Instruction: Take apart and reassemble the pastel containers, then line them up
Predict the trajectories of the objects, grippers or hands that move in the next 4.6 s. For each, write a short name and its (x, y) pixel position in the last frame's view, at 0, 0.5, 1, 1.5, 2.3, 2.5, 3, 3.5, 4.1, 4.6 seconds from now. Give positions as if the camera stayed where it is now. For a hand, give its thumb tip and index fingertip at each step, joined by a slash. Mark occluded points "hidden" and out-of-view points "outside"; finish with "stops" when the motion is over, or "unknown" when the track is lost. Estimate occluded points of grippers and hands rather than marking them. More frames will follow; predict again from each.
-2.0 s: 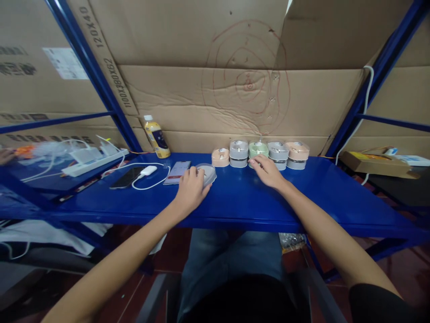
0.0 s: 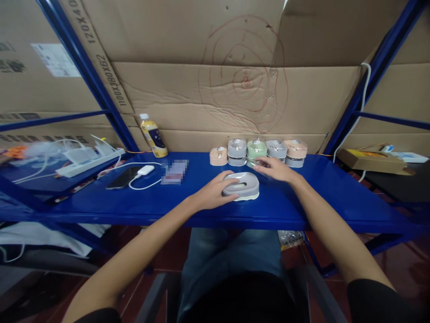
pink container: (218, 156) (218, 156) (218, 156) (218, 156) (218, 156) (218, 156) (218, 156) (211, 162) (200, 161) (198, 161)
gray container: (242, 185) (242, 184) (241, 185) (241, 184) (238, 186) (222, 169) (219, 147) (211, 147) (198, 148) (197, 148)
gray container: (236, 147) (236, 147) (236, 147) (236, 147) (236, 147) (236, 147) (236, 147) (229, 147) (216, 147) (216, 147)
gray container: (236, 161) (236, 161) (236, 161) (236, 161) (236, 161) (236, 161) (236, 161) (229, 162) (217, 161) (214, 161)
green container: (257, 149) (257, 149) (257, 149) (257, 149) (257, 149) (257, 149) (257, 149) (249, 149) (235, 149) (235, 148)
green container: (252, 163) (252, 163) (252, 163) (252, 163) (252, 163) (252, 163) (252, 163) (248, 164) (235, 163) hidden
gray container: (276, 149) (276, 149) (276, 149) (276, 149) (276, 149) (276, 149) (276, 149) (268, 149) (255, 149) (254, 148)
gray container: (275, 163) (275, 163) (275, 163) (275, 163) (275, 163) (275, 163) (275, 163) (267, 164) (255, 164) hidden
pink container: (296, 148) (296, 148) (296, 148) (296, 148) (296, 148) (296, 148) (296, 148) (287, 149) (276, 148) (251, 161)
gray container: (294, 162) (294, 162) (294, 162) (294, 162) (294, 162) (294, 162) (294, 162) (286, 163) (272, 162) hidden
clear plastic lid: (259, 165) (248, 175) (241, 181) (241, 181) (238, 181) (221, 166) (219, 143) (212, 144) (198, 143) hidden
left hand: (239, 197)/(242, 182) (242, 201)/(235, 169) (242, 203)/(234, 166) (242, 200)/(237, 170) (237, 202)/(237, 172) (222, 182)/(215, 158) (224, 147)/(208, 143) (203, 145)/(203, 146) (193, 146)/(185, 142) (233, 176)/(233, 154)
right hand: (252, 168)/(252, 166) (246, 186)/(240, 166) (242, 199)/(232, 174) (242, 199)/(232, 174) (241, 199)/(232, 172) (241, 174)/(239, 160) (319, 139)/(312, 142) (294, 145)/(292, 145) (271, 153)/(287, 142) (265, 167)/(260, 150)

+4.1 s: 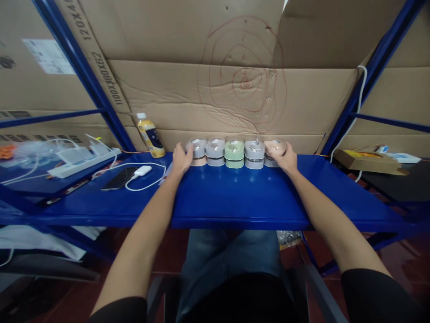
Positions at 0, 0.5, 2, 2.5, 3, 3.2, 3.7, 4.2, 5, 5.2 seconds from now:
pink container: (275, 148) (251, 161) (221, 168) (239, 177) (239, 180) (239, 184) (238, 183) (289, 186) (289, 163) (289, 157)
clear plastic lid: hidden (251, 155) (262, 175) (266, 161) (241, 176) (241, 180) (239, 181) (290, 182) hidden hidden
left hand: (191, 147)/(183, 142) (232, 176)/(232, 154) (219, 172)/(218, 171) (234, 186)/(235, 178) (238, 196)/(236, 163) (238, 200)/(237, 165) (239, 201)/(236, 161) (238, 193)/(235, 167) (239, 194)/(238, 176) (239, 194)/(238, 177)
right hand: (270, 154)/(285, 143) (264, 167)/(259, 150) (261, 184)/(259, 170) (258, 170)/(259, 159) (238, 193)/(232, 170) (237, 195)/(232, 172) (236, 199)/(230, 175) (291, 194)/(286, 171) (272, 161)/(275, 150) (267, 170)/(269, 160)

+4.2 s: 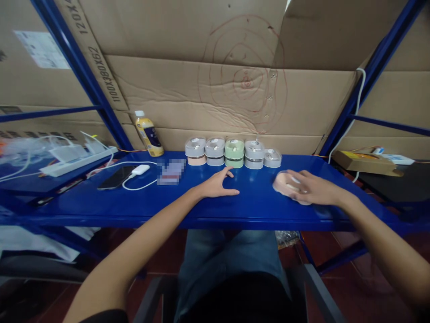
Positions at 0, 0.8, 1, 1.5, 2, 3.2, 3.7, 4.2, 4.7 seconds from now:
pink container: (289, 186) (289, 163) (290, 158) stops
gray container: (272, 158) (272, 158) (271, 162) (257, 183) (244, 182) (242, 181) (240, 182) (241, 184) (288, 183)
clear plastic lid: hidden hidden hidden (256, 179) (264, 164) (245, 176) (242, 178) (242, 180) (288, 180)
left hand: (238, 193)/(235, 167) (239, 194)/(237, 176) (239, 194)/(237, 177) (239, 200)/(237, 169) (237, 192)/(240, 183) (236, 192)/(232, 163) (236, 197)/(232, 162) (235, 198)/(233, 163) (235, 191)/(234, 170)
right hand: (290, 194)/(286, 171) (271, 161)/(274, 150) (266, 170)/(268, 160) (255, 192)/(252, 171) (256, 174)/(257, 157) (246, 190)/(236, 167) (242, 193)/(229, 172) (242, 196)/(229, 173) (284, 201)/(278, 171)

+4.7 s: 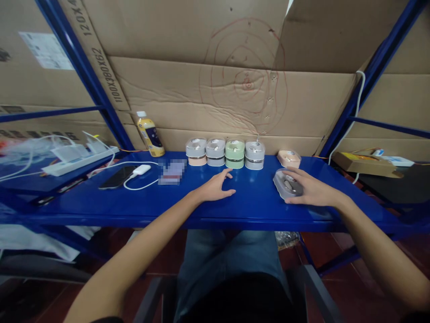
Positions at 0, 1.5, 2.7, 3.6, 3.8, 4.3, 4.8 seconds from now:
gray container: (255, 150) (242, 180) (219, 167) (238, 182) (236, 181) (238, 181) (290, 148)
gray container: (288, 184) (272, 159) stops
clear plastic lid: hidden (242, 176) (256, 166) (243, 175) (237, 177) (239, 177) (290, 145)
left hand: (235, 192)/(234, 170) (234, 190)/(231, 164) (219, 171)/(215, 168) (237, 195)/(228, 164) (237, 196)/(227, 163) (233, 191)/(226, 162) (229, 176)/(224, 162)
right hand: (284, 202)/(278, 172) (252, 189)/(240, 168) (256, 178)/(253, 166) (242, 188)/(237, 168) (235, 193)/(231, 170) (242, 194)/(234, 168) (284, 150)/(298, 143)

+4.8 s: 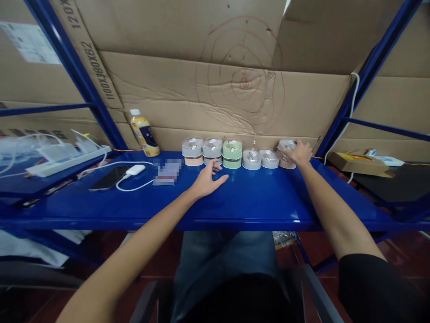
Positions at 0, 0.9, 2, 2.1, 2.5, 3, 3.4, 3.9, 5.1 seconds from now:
gray container: (251, 160) (252, 177) (237, 178) (233, 169) (238, 179) (239, 185) (236, 185) (246, 180) hidden
clear plastic lid: hidden (252, 172) (262, 157) (263, 157) (262, 158) (245, 174) (238, 181) (247, 177) hidden
left hand: (227, 176)/(222, 161) (228, 178)/(223, 163) (231, 186)/(232, 180) (226, 177)/(226, 173) (232, 187)/(233, 179) (233, 200)/(235, 176) (234, 202)/(229, 164) (224, 181)/(222, 163) (224, 177)/(219, 162)
right hand: (282, 150)/(295, 143) (241, 168)/(255, 159) (254, 163)/(256, 152) (255, 162)/(256, 152) (258, 156)/(257, 153) (242, 187)/(236, 165) (235, 196)/(228, 173) (253, 197)/(245, 174) (229, 156)/(239, 138)

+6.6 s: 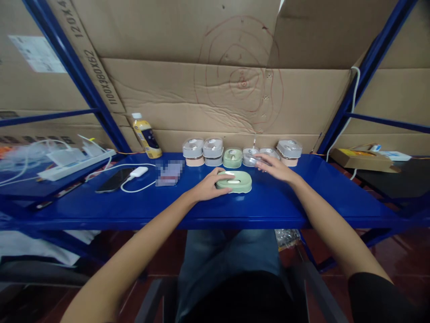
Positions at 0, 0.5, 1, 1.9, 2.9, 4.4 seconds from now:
green container: (234, 182) (224, 167) (239, 183) (237, 183) (279, 147) (270, 147)
clear plastic lid: (257, 160) (264, 156) (265, 153) (237, 178) hidden hidden
clear plastic lid: hidden hidden hidden (233, 154) (233, 154) (260, 157)
left hand: (233, 190)/(236, 178) (223, 173)/(222, 172) (234, 191)/(237, 180) (233, 195)/(229, 166) (227, 179)/(224, 167) (222, 169)/(223, 170)
right hand: (255, 164)/(251, 158) (263, 153)/(257, 152) (261, 153)/(259, 148) (239, 198)/(232, 171) (249, 149)/(258, 138) (255, 161)/(255, 154)

